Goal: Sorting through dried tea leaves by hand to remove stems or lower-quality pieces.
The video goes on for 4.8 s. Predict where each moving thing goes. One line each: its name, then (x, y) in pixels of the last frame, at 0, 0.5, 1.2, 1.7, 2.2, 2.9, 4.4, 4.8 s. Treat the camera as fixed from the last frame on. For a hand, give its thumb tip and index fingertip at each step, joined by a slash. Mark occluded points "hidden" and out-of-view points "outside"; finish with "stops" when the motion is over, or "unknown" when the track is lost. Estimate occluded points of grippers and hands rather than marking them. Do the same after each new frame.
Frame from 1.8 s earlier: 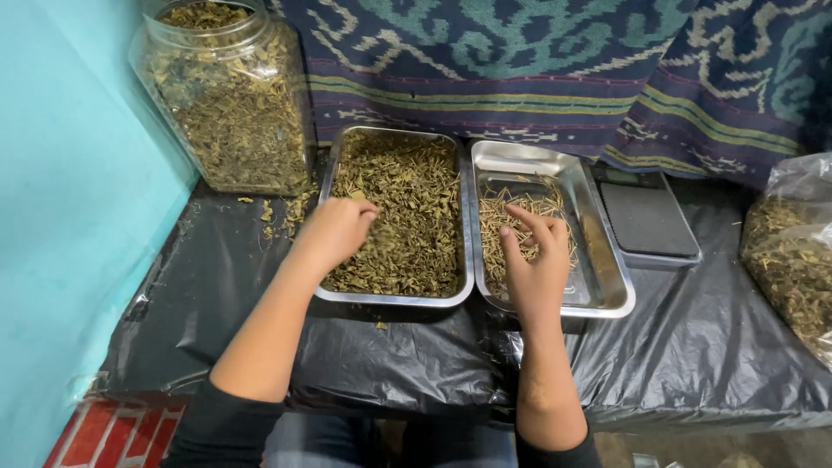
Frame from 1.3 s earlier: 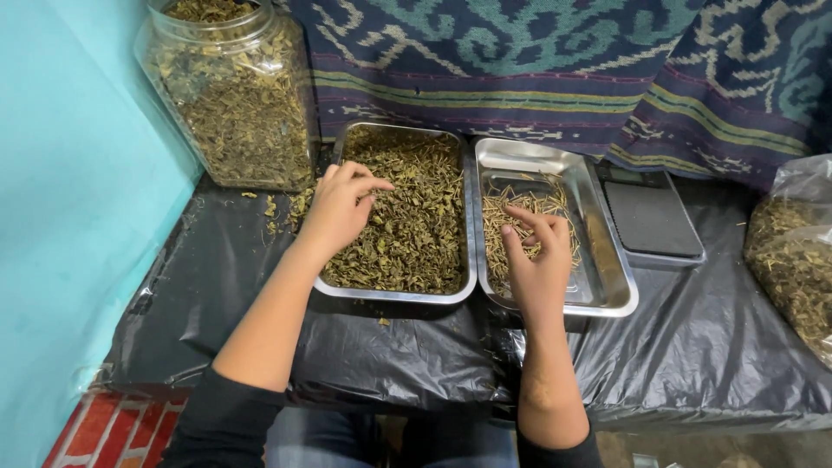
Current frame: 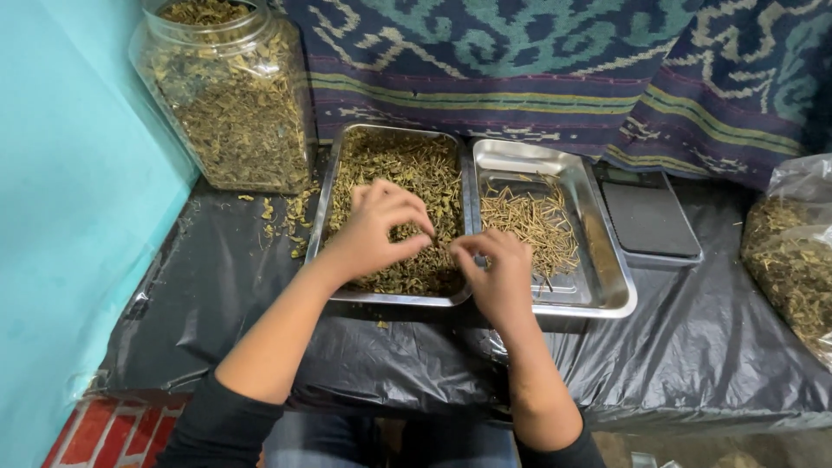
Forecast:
small dried tea stem: hidden hidden (413, 225) (465, 239) hidden hidden hidden hidden
left hand: (428, 237)/(426, 234) (367, 210)/(374, 202) (412, 223)/(406, 223) (410, 211)/(416, 212) (390, 221)/(387, 221) (436, 253)/(434, 249) (395, 242)/(404, 236) (366, 210)/(374, 203)
right hand: (450, 251)/(450, 247) (516, 233)/(524, 209) (469, 240)/(470, 225) (464, 242)/(470, 239) (485, 234)/(504, 208) (435, 258)/(436, 253) (482, 238)/(484, 218) (480, 238)/(481, 219)

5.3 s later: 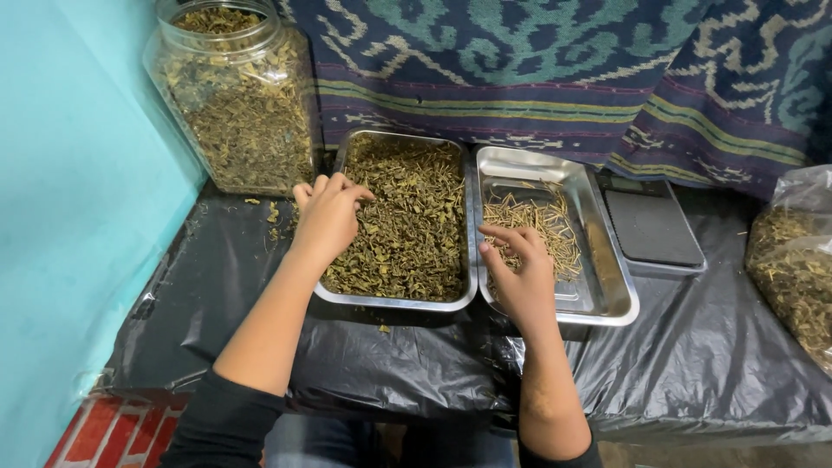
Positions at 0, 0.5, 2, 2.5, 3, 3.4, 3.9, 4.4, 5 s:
left hand: (358, 210)/(367, 200) (383, 216)/(382, 218) (432, 262)/(425, 261) (421, 293)/(425, 288) (385, 226)/(396, 223) (411, 286)/(423, 273) (408, 254)/(407, 253) (391, 222)/(405, 223) (405, 238)/(402, 240)
right hand: (481, 246)/(480, 230) (478, 249)/(477, 230) (433, 268)/(438, 263) (528, 237)/(580, 196) (511, 240)/(557, 200) (505, 240)/(541, 201) (505, 239)/(539, 202) (503, 239)/(533, 203) (500, 240)/(531, 202)

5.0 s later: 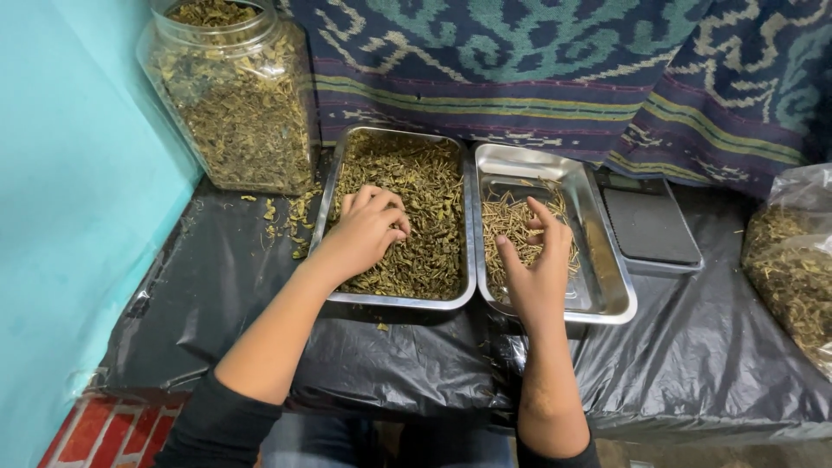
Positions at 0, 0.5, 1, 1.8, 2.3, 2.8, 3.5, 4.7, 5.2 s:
small dried tea stem: hidden (444, 258) (436, 246) (438, 260) (459, 246) hidden hidden hidden hidden
left hand: (403, 235)/(401, 237) (438, 259)/(438, 255) (426, 242)/(431, 243) (432, 258)/(429, 256) (417, 233)/(432, 221) (386, 259)/(398, 242) (397, 255)/(401, 250) (402, 247)/(394, 246) (418, 240)/(419, 239)
right hand: (499, 238)/(530, 200) (445, 266)/(448, 268) (440, 272)/(441, 258) (443, 268)/(442, 260) (463, 253)/(461, 249) (502, 240)/(502, 238) (516, 244)/(519, 249) (506, 247)/(521, 239) (481, 251)/(483, 241)

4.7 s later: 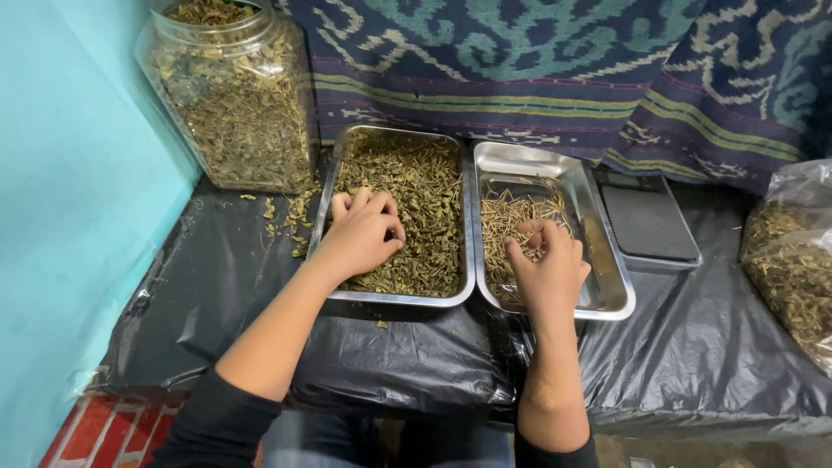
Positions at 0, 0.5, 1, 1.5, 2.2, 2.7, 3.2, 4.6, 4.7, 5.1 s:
small dried tea stem: hidden (422, 240) (443, 259) hidden hidden hidden hidden hidden hidden hidden
small dried tea stem: hidden hidden hidden hidden hidden (421, 247) (438, 254) (440, 255) (442, 262) (448, 252)
left hand: (401, 246)/(394, 245) (418, 238)/(418, 237) (439, 260)/(432, 257) (342, 250)/(348, 245) (365, 250)/(365, 252) (417, 244)/(419, 238) (431, 256)/(433, 249) (434, 256)/(436, 248) (444, 265)/(444, 256) (444, 245)/(453, 238)
right hand: (505, 245)/(520, 236) (480, 249)/(482, 239) (445, 261)/(446, 259) (517, 234)/(521, 236) (522, 228)/(523, 229) (493, 241)/(493, 237) (443, 262)/(443, 258) (442, 265)/(441, 248) (437, 271)/(437, 257) (444, 264)/(448, 258)

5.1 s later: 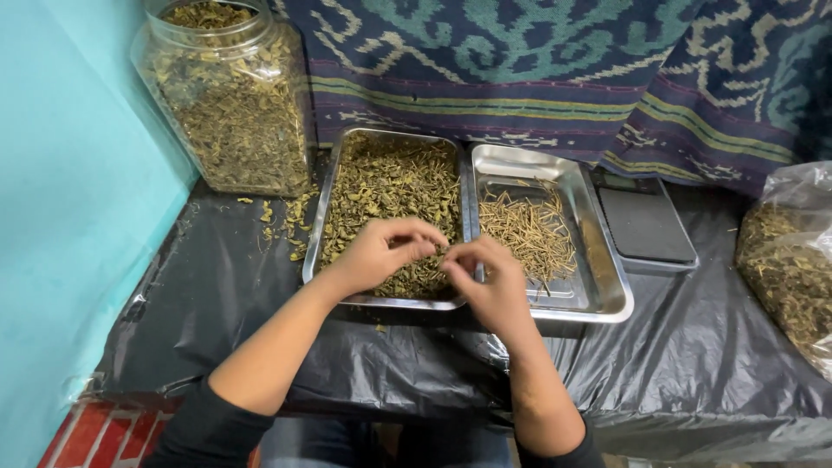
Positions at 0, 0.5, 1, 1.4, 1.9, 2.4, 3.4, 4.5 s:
left hand: (440, 248)/(449, 241) (390, 236)/(396, 235) (429, 241)/(423, 243) (396, 235)/(401, 231) (394, 238)/(389, 238) (433, 246)/(420, 247) (399, 248)/(399, 251) (424, 284)/(435, 276)
right hand: (441, 267)/(444, 260) (517, 249)/(528, 218) (445, 260)/(446, 245) (492, 243)/(513, 213) (488, 242)/(516, 204) (438, 264)/(440, 253) (480, 244)/(494, 218) (499, 233)/(527, 211)

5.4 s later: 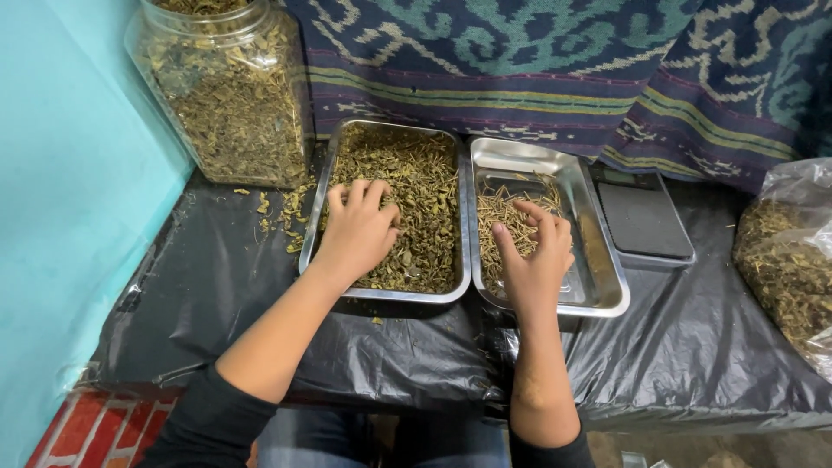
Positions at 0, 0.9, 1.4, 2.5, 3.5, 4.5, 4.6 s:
left hand: (391, 231)/(392, 225) (429, 282)/(426, 276) (439, 257)/(438, 257) (387, 222)/(398, 216) (399, 244)/(405, 243) (413, 235)/(405, 232) (411, 234)/(406, 230)
right hand: (492, 225)/(516, 204) (484, 228)/(507, 205) (443, 257)/(440, 238) (527, 227)/(538, 214) (518, 227)/(525, 214) (507, 229)/(514, 214) (507, 229)/(514, 213)

